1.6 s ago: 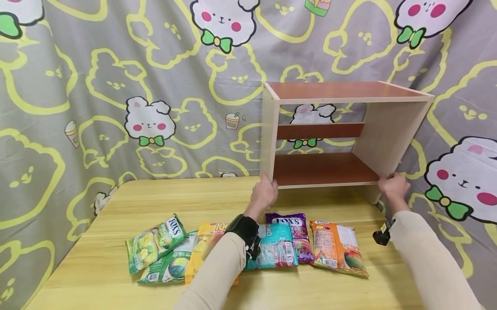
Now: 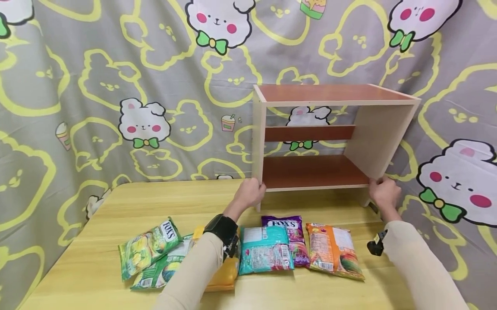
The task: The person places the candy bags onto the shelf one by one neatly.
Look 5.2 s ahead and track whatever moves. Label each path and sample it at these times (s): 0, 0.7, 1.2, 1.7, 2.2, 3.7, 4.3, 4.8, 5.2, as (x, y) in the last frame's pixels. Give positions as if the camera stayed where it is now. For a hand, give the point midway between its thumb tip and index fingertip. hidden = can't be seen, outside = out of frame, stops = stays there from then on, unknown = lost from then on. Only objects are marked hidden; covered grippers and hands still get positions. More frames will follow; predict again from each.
small wooden shelf with red-brown boards: (325, 145) (292, 145) (266, 145) (249, 144) stops
left hand: (261, 189) (227, 191) (206, 189) (191, 190) (187, 190) (186, 190) (189, 181) stops
right hand: (379, 184) (348, 185) (325, 187) (310, 186) (304, 183) stops

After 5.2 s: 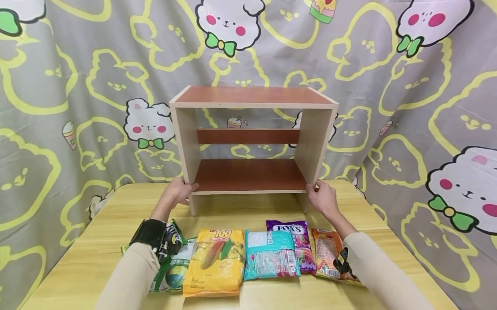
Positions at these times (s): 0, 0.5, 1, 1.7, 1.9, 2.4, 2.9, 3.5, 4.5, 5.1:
orange Fox's Fruits candy bag: (330, 254) (330, 254) (330, 254) (330, 254) (330, 254) (338, 254) (335, 235) (335, 236) (340, 231) (345, 219)
right hand: (311, 187) (312, 187) (334, 213) (350, 243) (350, 248) (342, 245) (342, 229) (344, 231) (346, 229) (354, 205)

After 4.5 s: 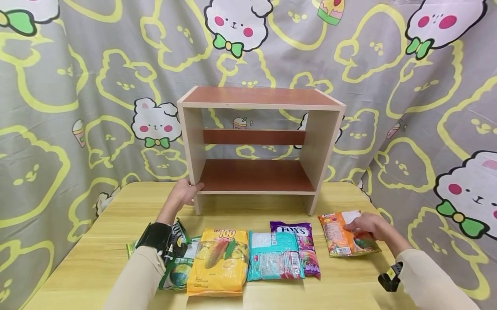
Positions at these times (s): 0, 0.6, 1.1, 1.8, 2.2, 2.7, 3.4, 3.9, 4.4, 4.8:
orange Fox's Fruits candy bag: (348, 233) (353, 223) (358, 222) (336, 235) stops
right hand: (352, 232) (360, 208) (358, 208) (325, 227) (325, 227) (332, 222) (350, 230) stops

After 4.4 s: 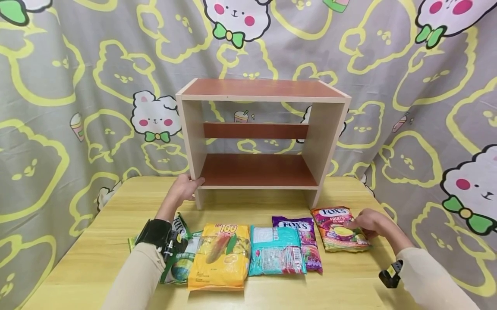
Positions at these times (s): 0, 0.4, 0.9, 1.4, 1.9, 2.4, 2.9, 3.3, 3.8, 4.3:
orange Fox's Fruits candy bag: (340, 229) (340, 229) (339, 226) (339, 226) (338, 225) (338, 225) (338, 219) (328, 213) (305, 206) (286, 193)
right hand: (353, 228) (350, 228) (345, 224) (345, 213) (344, 213) (344, 212) (343, 206) (331, 201) (307, 192) (289, 180)

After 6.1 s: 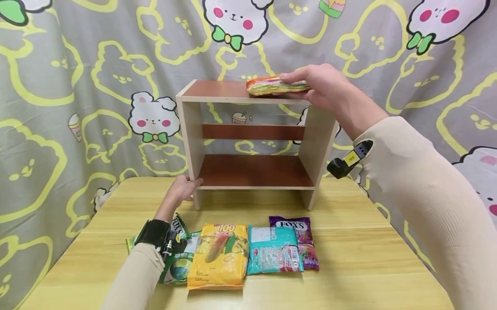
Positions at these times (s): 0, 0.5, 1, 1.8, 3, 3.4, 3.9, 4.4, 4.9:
orange Fox's Fruits candy bag: (277, 86) (274, 86) (271, 85) (270, 85) (248, 85) (229, 84) (214, 84) stops
right hand: (287, 71) (286, 90) (284, 90) (263, 93) (240, 102) (220, 106) (204, 109) (203, 108) (206, 102)

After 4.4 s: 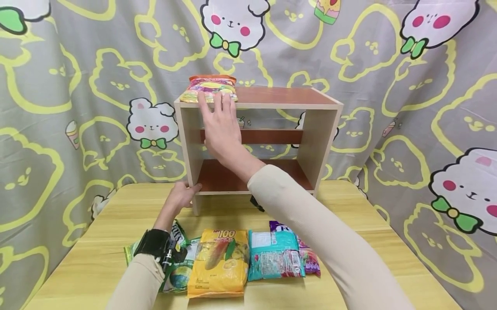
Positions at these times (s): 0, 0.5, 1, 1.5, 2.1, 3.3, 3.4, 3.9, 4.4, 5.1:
right hand: (202, 113) (205, 107) (206, 102) (216, 103) (234, 153) (267, 234) (268, 236) (272, 244) (271, 243) (273, 239)

